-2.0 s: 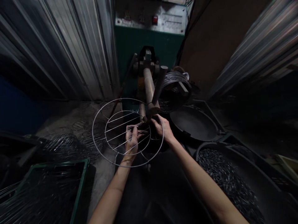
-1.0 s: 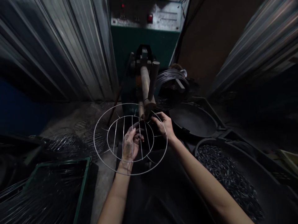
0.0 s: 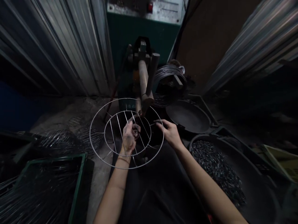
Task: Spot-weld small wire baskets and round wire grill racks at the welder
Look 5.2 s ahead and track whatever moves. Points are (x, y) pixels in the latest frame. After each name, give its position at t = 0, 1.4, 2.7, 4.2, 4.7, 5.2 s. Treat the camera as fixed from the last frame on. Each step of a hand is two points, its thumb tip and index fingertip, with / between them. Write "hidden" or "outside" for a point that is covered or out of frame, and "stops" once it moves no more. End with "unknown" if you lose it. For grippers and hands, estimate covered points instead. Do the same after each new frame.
round wire rack basket: (127, 133) (128, 130) (123, 121) (152, 150) (157, 160) (152, 152)
left hand: (134, 121)/(138, 117) (129, 115)/(132, 118) (125, 110)/(124, 113) (152, 154)/(151, 151) (149, 159)/(159, 162) (186, 172)/(185, 173)
right hand: (158, 125)/(155, 122) (153, 115)/(153, 116) (152, 116)/(153, 113) (192, 79)/(191, 77) unknown

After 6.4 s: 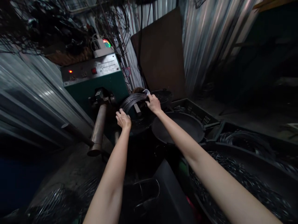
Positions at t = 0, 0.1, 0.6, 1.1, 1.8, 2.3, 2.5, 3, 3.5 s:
single wire ring: hidden hidden hidden hidden hidden hidden hidden (139, 115) (141, 125)
left hand: (127, 116)/(123, 110) (126, 115)/(124, 109) (128, 110)/(128, 110) (131, 113)/(133, 113) (133, 109)/(129, 108) (128, 111)/(119, 103) (129, 107)/(125, 100) (123, 114)/(121, 108) (123, 123)/(120, 117)
right hand: (146, 102)/(146, 97) (144, 104)/(141, 99) (146, 107)/(145, 102) (146, 106)/(144, 102) (149, 101)/(147, 92) (141, 93)/(140, 94) (140, 98)/(139, 98) (152, 112)/(152, 112) (154, 120)/(154, 121)

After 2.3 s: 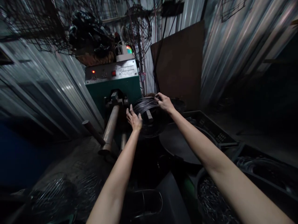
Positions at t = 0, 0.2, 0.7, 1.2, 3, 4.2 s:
single wire ring: hidden hidden (150, 121) (150, 130) (152, 134) (155, 127)
left hand: (139, 115)/(132, 105) (142, 111)/(138, 103) (133, 117)/(133, 111) (132, 126)/(130, 119) (140, 131)/(132, 126) (142, 118)/(141, 114)
right hand: (156, 99)/(154, 100) (154, 104)/(153, 103) (163, 120)/(163, 120) (164, 127)/(163, 129) unknown

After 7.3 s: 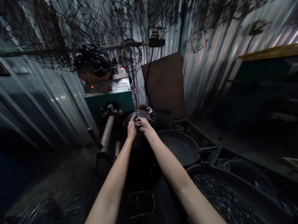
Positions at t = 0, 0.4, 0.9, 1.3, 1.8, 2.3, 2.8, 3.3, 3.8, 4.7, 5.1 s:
round wire rack basket: (138, 205) (138, 205) (138, 205) (138, 205) (138, 205) (140, 218) (141, 217) (130, 212) (123, 182) (127, 172) (127, 171)
single wire ring: (138, 121) (151, 115) (177, 152) outside (125, 221) outside (130, 210) (117, 198) (109, 171) (111, 166) (111, 166)
left hand: (137, 123)/(136, 115) (138, 123)/(139, 119) (150, 150)/(157, 149) outside outside/(96, 209) (120, 212)/(122, 208) (113, 214)/(118, 213) (109, 197)/(113, 201) (102, 173)/(106, 176) (105, 169)/(109, 171) (105, 168)/(108, 170)
right hand: (136, 118)/(137, 117) (147, 113)/(147, 111) (202, 145)/(200, 142) (182, 197)/(176, 200) (152, 217)/(141, 203) outside (151, 211)/(142, 207) (125, 194)/(123, 193) (116, 170)/(115, 170) (119, 166)/(116, 166) (119, 166)/(117, 165)

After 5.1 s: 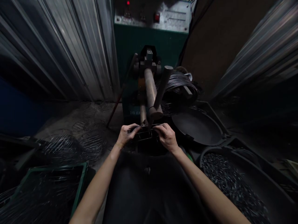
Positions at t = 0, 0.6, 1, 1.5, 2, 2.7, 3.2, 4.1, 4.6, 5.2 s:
round wire rack basket: (145, 133) (144, 132) (145, 136) (149, 142) (152, 154) (148, 146) (145, 138) (143, 139) (148, 138) (142, 144)
single wire ring: (146, 127) (145, 126) (146, 128) (150, 136) (152, 147) hidden hidden hidden hidden hidden
left hand: (140, 127)/(141, 130) (141, 126)/(141, 128) (141, 127)/(141, 128) (136, 136)/(134, 141) (135, 147)/(133, 152) (146, 144)/(147, 139) (147, 138)/(144, 133) (147, 131)/(144, 128) (140, 136)/(136, 130) (143, 136)/(142, 136)
right hand: (157, 129)/(152, 128) (156, 128)/(152, 128) (156, 128)/(151, 127) (164, 138)/(165, 135) (169, 149)/(169, 149) (154, 144)/(151, 140) (153, 135)/(153, 134) (152, 129)/(152, 128) (159, 134)/(160, 134) (148, 142)/(152, 137)

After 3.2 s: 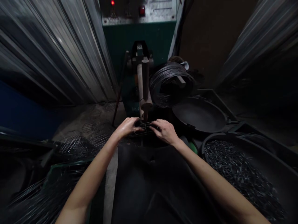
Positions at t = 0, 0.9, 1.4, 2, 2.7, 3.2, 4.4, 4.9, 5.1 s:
round wire rack basket: (142, 129) (141, 131) (146, 130) (141, 135) (144, 133) (141, 128) (149, 132) (147, 138) (147, 138)
left hand: (144, 130)/(142, 126) (144, 124)/(142, 121) (137, 128)/(134, 123) (141, 128)/(140, 128) (143, 125)/(141, 126) (142, 118)/(141, 120) (147, 132)/(147, 129) (146, 132)/(144, 134) (144, 132)/(143, 133)
right hand: (150, 127)/(150, 126) (149, 121)/(149, 120) (156, 126)/(158, 125) (146, 133)/(150, 129) (150, 125)/(151, 125) (149, 119)/(150, 120) (153, 134)/(153, 127) (152, 136)/(153, 135) (151, 134)/(151, 134)

